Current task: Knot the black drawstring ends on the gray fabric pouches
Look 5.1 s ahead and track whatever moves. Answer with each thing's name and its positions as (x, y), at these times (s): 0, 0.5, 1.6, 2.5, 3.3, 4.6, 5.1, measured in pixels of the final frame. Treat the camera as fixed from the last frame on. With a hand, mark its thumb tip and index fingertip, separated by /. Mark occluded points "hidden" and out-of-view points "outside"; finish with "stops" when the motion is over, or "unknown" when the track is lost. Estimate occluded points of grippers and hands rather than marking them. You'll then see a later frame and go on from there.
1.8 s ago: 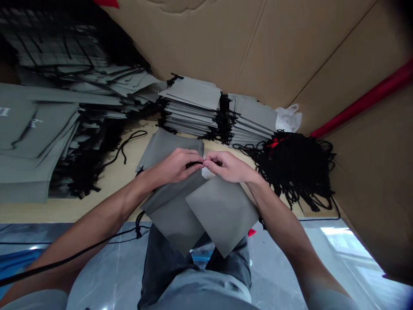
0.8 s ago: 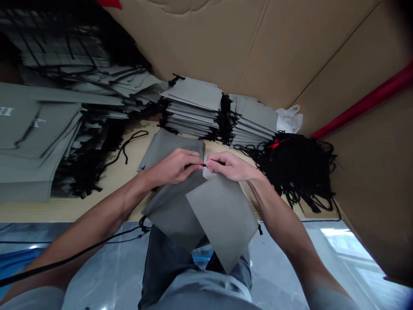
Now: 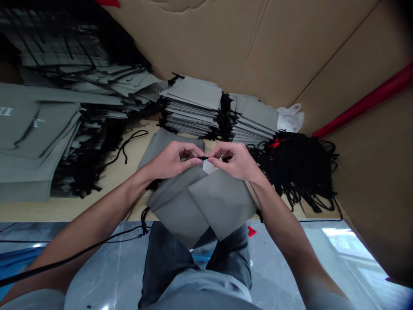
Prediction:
gray drawstring pouch: (181, 205) (177, 202) (175, 194) stops
gray drawstring pouch: (222, 201) (221, 203) (210, 202) (208, 201) (207, 200) (208, 203) (209, 204)
right hand: (211, 159)/(211, 160) (202, 164)/(203, 162) (218, 164)/(217, 154) (212, 158)/(215, 155) (213, 158)/(216, 154) (213, 162)/(212, 158) (213, 164)/(213, 160)

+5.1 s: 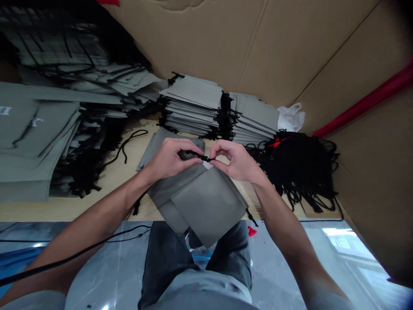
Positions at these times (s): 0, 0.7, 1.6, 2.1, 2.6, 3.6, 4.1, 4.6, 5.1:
gray drawstring pouch: (177, 192) (177, 192) (177, 196) (174, 200) (177, 205) (225, 147) (225, 147) (223, 149) (217, 148)
gray drawstring pouch: (209, 204) (209, 204) (218, 203) (217, 206) (223, 221) (246, 184) (246, 182) (246, 183) (238, 183)
left hand: (206, 161)/(206, 156) (205, 162)/(205, 156) (205, 161)/(202, 153) (199, 158)/(200, 165) (207, 165)/(200, 167) (191, 139)/(197, 154) (190, 156)/(198, 154) (196, 157)/(197, 153) (200, 164)/(193, 166)
right hand: (213, 163)/(213, 160) (212, 162)/(212, 159) (204, 157)/(207, 157) (202, 161)/(203, 160) (205, 162)/(207, 158) (243, 142)/(251, 139) (245, 142)/(253, 140) (242, 145)/(252, 143) (237, 143)/(239, 140)

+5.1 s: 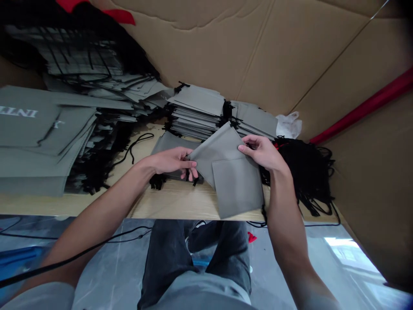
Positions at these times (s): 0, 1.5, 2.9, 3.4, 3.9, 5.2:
gray drawstring pouch: (237, 186) (220, 207) stops
left hand: (203, 167)/(196, 169) (204, 160)/(202, 150) (205, 159)/(203, 150) (206, 160)/(201, 153) stops
right hand: (237, 148)/(239, 145) (207, 161)/(213, 157) (206, 166)/(212, 161) (205, 171)/(213, 161) (205, 167)/(214, 161) (205, 166)/(214, 162)

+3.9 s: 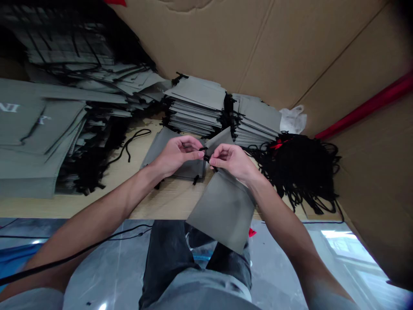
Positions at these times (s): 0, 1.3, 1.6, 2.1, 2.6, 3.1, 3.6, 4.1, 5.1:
gray drawstring pouch: (219, 142) (220, 142) (219, 152) (221, 162) (217, 169) (238, 129) (189, 143) (180, 145) (181, 149)
gray drawstring pouch: (224, 210) (223, 210) (236, 205) (222, 205) stops
left hand: (207, 158)/(200, 148) (206, 160)/(200, 148) (205, 156)/(202, 146) (198, 161)/(205, 149) (202, 163)/(201, 164) (199, 165)/(210, 151) (184, 146)/(178, 140) (170, 139)/(164, 130) (172, 143)/(162, 129)
right hand: (206, 164)/(215, 159) (206, 164)/(216, 159) (220, 153)/(222, 152) (227, 157)/(232, 147) (218, 158)/(207, 149) (246, 136)/(247, 130) (206, 153)/(210, 155) (197, 149)/(207, 150) (201, 153)/(205, 155)

